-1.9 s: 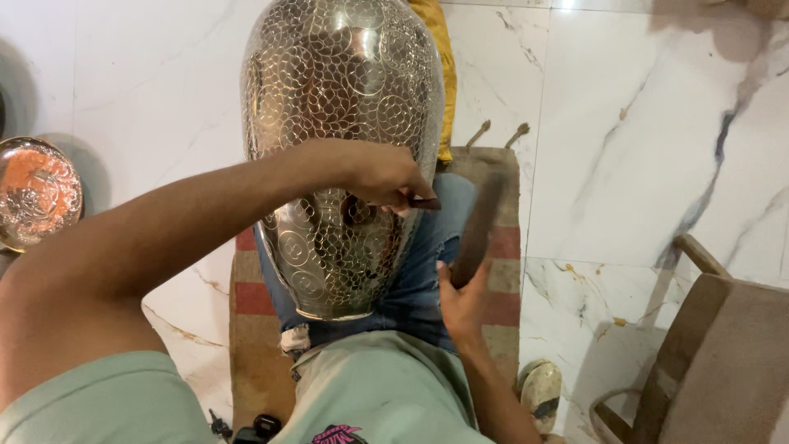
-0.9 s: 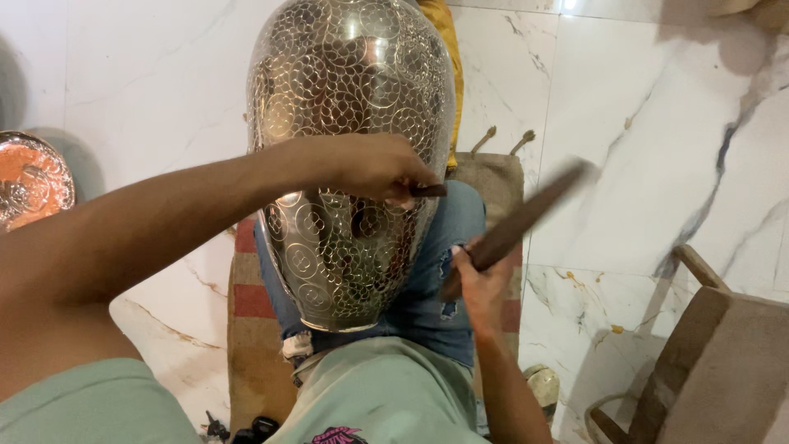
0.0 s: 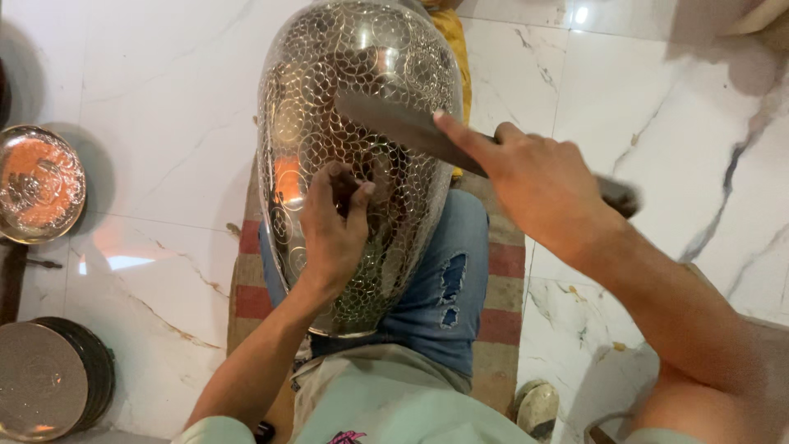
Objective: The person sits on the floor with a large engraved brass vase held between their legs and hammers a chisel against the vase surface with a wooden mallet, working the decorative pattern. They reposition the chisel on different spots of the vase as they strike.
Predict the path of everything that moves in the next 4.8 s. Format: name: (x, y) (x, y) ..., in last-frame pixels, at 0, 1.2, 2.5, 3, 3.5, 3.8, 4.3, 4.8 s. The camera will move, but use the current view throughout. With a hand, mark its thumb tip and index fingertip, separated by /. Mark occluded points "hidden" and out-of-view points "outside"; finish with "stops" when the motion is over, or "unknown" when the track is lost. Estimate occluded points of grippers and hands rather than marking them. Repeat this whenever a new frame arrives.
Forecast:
small dark metal chisel: (344, 187) (426, 178) (403, 175) (422, 218) (431, 209) (425, 189) (398, 172) (340, 165)
flat wooden mallet stick: (475, 150) (476, 229) (521, 140) (468, 252) (534, 269) (498, 218) (478, 184) (458, 67)
left hand: (368, 186)/(347, 167) (424, 181)/(433, 168) (401, 200)/(417, 175) (406, 229)/(424, 223) (414, 221)/(434, 216) (413, 208)/(434, 192) (399, 185)/(400, 171) (367, 172)/(346, 148)
right hand: (489, 174)/(446, 105) (458, 272)/(494, 234) (484, 209)/(503, 145) (448, 279)/(479, 269) (458, 273)/(492, 262) (466, 258)/(493, 239) (494, 215)/(497, 155) (456, 128)/(458, 29)

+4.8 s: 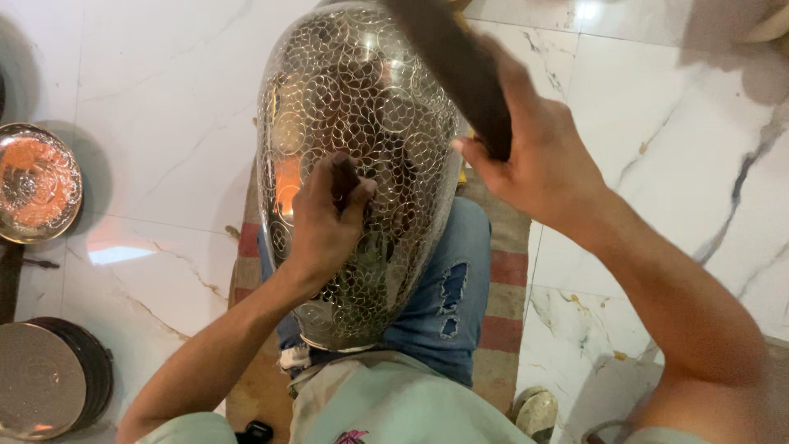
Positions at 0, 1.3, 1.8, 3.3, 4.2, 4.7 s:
small dark metal chisel: (343, 175) (430, 194) (427, 173) (406, 172) (441, 242) (204, 217)
flat wooden mallet stick: (469, 84) (563, 214) (504, 174) (492, 159) (521, 287) (494, 221)
left hand: (371, 183)/(349, 158) (416, 212)/(441, 196) (420, 199)/(437, 171) (412, 195)/(415, 163) (421, 249)/(432, 246) (217, 211)/(204, 200)
right hand: (464, 145)/(470, 45) (479, 246)/(517, 216) (485, 236)/(519, 177) (496, 176)/(491, 109) (457, 286)/(494, 275) (461, 254)/(487, 231)

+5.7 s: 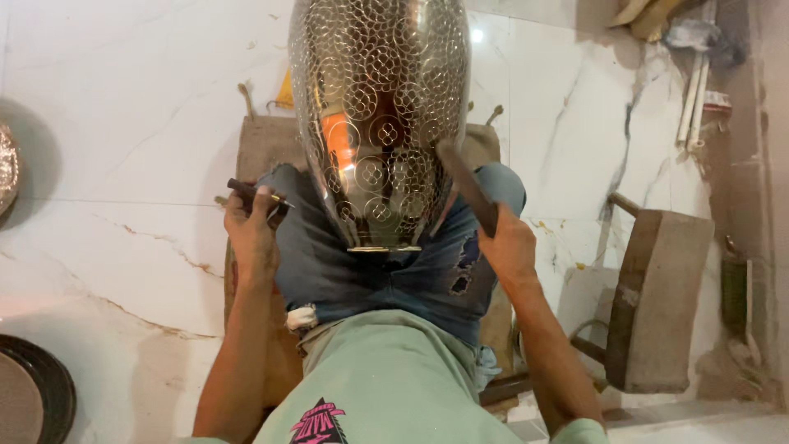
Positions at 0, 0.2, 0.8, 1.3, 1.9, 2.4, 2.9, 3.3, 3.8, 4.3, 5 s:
small dark metal chisel: (253, 195) (253, 201) (330, 117) (431, 128) (399, 115) (400, 115) (408, 112) (429, 141) (438, 129) (430, 137) (397, 121)
flat wooden mallet stick: (472, 192) (470, 212) (501, 183) (458, 167) (476, 95) (480, 105) (498, 59) (469, 170) (466, 203) (481, 150) (479, 118)
left hand: (263, 186)/(256, 180) (264, 194)/(254, 186) (362, 124)/(339, 88) (424, 147)/(436, 128) (408, 130)/(404, 104) (409, 133)/(398, 105) (413, 129)/(417, 100) (423, 151)/(432, 147) (432, 151)/(444, 136) (420, 151)/(433, 139) (411, 137)/(404, 111)
right hand: (478, 233)/(490, 214) (478, 242)/(490, 211) (475, 215)/(512, 187) (457, 206)/(482, 159) (491, 124)/(479, 65) (489, 129)/(474, 72) (493, 116)/(525, 45) (458, 203)/(487, 170) (440, 228)/(469, 198) (462, 194)/(496, 152) (491, 149)/(489, 92)

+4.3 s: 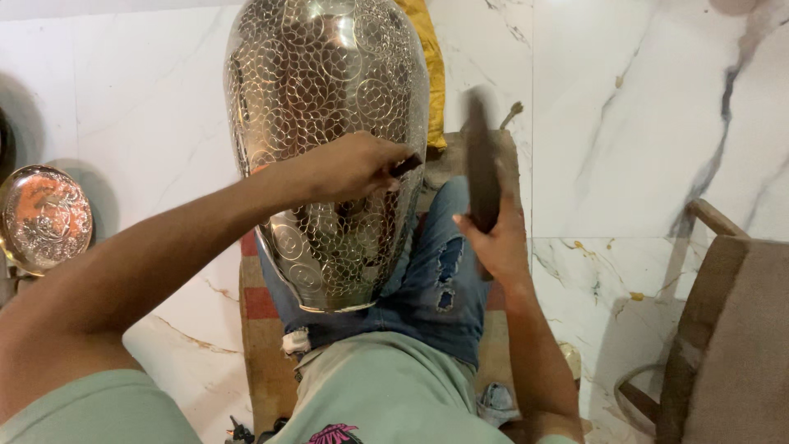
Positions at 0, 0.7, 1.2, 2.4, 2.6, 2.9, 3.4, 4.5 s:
small dark metal chisel: (406, 164) (352, 158) (386, 155) (418, 189) (409, 173) (373, 163) (330, 205) (327, 216)
flat wooden mallet stick: (481, 166) (438, 149) (475, 158) (506, 233) (508, 189) (464, 142) (452, 174) (434, 179)
left hand: (393, 182)/(410, 165) (371, 173)/(362, 145) (389, 174)/(390, 146) (406, 206)/(425, 194) (402, 187)/(411, 174) (378, 182)/(380, 153) (349, 196)/(336, 189) (338, 203)/(333, 193)
right hand: (460, 219)/(500, 168) (465, 179)/(437, 122) (473, 191)/(464, 133) (460, 249)/(496, 223) (463, 222)/(498, 181) (480, 179)/(475, 118) (434, 173)/(338, 144) (415, 181)/(328, 171)

